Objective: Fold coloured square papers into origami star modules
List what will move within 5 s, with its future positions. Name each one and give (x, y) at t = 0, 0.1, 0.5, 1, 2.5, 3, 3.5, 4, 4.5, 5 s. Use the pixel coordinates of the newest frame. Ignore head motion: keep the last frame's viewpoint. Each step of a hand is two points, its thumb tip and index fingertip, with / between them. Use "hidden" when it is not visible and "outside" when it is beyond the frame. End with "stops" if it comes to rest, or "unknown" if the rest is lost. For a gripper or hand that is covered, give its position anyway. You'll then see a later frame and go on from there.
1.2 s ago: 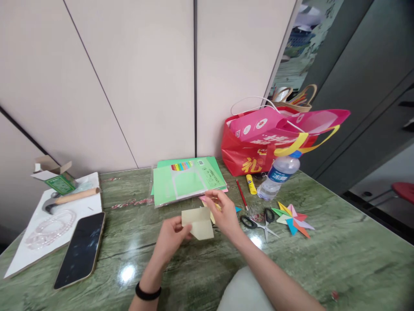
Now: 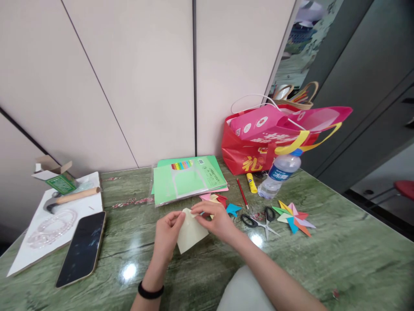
left hand: (189, 214)/(189, 213) (189, 214)/(190, 213) (190, 215)/(191, 215) (192, 216)/(194, 219) (198, 224)/(196, 232) (198, 222)/(197, 228) (196, 219)/(195, 229) (197, 221)/(195, 228) stops
right hand: (197, 217)/(190, 215) (195, 220)/(189, 216) (193, 219)/(192, 216) (193, 219)/(197, 215) (195, 214)/(197, 219) (195, 214)/(196, 219) (196, 213)/(196, 219) (210, 194)/(212, 191) (242, 181)/(244, 179) (195, 218)/(195, 223)

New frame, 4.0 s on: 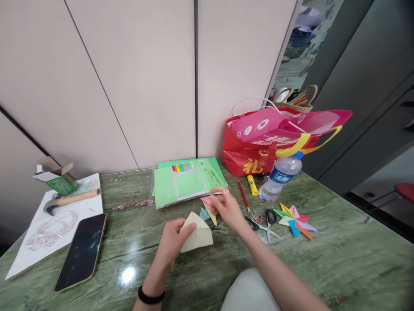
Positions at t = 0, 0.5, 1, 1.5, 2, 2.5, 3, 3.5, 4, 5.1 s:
left hand: (199, 223)/(197, 231) (198, 223)/(197, 230) (200, 224)/(196, 233) (197, 221)/(196, 229) (199, 223)/(198, 232) (200, 226)/(197, 235) (201, 226)/(198, 236) (203, 229)/(198, 240) (202, 226)/(198, 236) (200, 223)/(200, 236)
right hand: (212, 196)/(213, 193) (244, 183)/(245, 181) (196, 221)/(196, 225) (198, 218)/(201, 222) (197, 220)/(198, 224) stops

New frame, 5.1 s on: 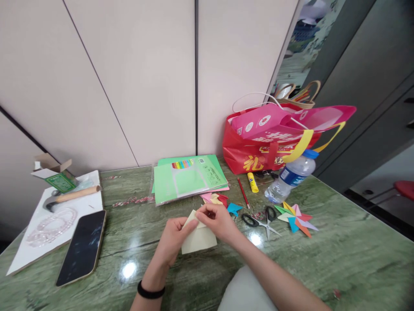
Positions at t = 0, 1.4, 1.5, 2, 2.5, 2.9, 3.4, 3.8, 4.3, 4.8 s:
pale yellow square paper: (198, 234) (194, 235) (189, 232) (194, 223) (195, 223) (196, 228) (197, 231) stops
left hand: (200, 220)/(200, 233) (190, 215)/(187, 224) (183, 212)/(180, 221) (186, 209)/(191, 213) (191, 216)/(193, 218) (195, 218)/(193, 226) (196, 220)/(193, 229) stops
right hand: (197, 214)/(197, 220) (203, 219)/(201, 222) (207, 213)/(206, 216) (200, 214)/(198, 214) (199, 215)/(197, 213) (198, 217)/(194, 216) (199, 217)/(193, 215) stops

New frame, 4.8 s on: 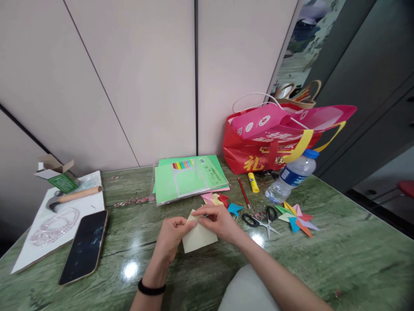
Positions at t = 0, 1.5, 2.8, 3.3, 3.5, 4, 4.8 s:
pale yellow square paper: (199, 233) (202, 247) (202, 233) (202, 235) (205, 231) (206, 229) (201, 227)
left hand: (198, 222)/(192, 230) (204, 234)/(197, 246) (198, 220)/(199, 223) (196, 217)/(195, 221) stops
right hand: (198, 220)/(190, 216) (196, 227)/(195, 221) (196, 220)/(201, 214) (196, 221)/(200, 214) (200, 217)/(204, 208) stops

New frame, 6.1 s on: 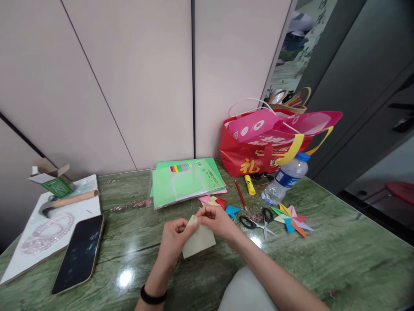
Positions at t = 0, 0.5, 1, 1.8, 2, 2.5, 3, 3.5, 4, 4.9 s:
pale yellow square paper: (199, 238) (186, 226) (192, 226) (193, 224) (193, 221) (183, 203) (189, 208) (195, 208) (201, 202) (199, 194)
left hand: (199, 224)/(194, 233) (186, 216)/(183, 221) (185, 212)/(189, 216) (189, 216)/(187, 214) (187, 215)/(186, 212) (175, 211)/(170, 204) (168, 202)/(164, 200) (181, 203)/(176, 201) (196, 212)/(196, 206) (193, 210)/(192, 206)
right hand: (197, 220)/(197, 220) (199, 215)/(202, 216) (199, 218)/(195, 217) (199, 219)/(195, 216) (198, 218)/(196, 214) (195, 203)/(190, 196) (197, 207)/(194, 201) (201, 202)/(201, 198) (200, 208)/(197, 208) (199, 208)/(202, 209)

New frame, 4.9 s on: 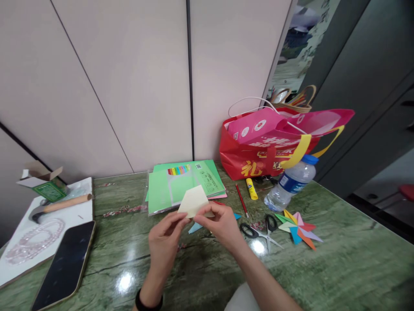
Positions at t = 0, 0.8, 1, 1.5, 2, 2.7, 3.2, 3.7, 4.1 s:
pale yellow square paper: (194, 201) (195, 203) (195, 202) (195, 204) (196, 205) (196, 205) (196, 205) (196, 210) (194, 208)
right hand: (194, 218)/(197, 218) (195, 216)/(199, 214) (195, 216)/(198, 215) (196, 214)/(198, 212) (192, 220)/(196, 214) (191, 220)/(196, 214) (192, 218)/(198, 211) (194, 224)/(202, 206) (194, 222)/(201, 213)

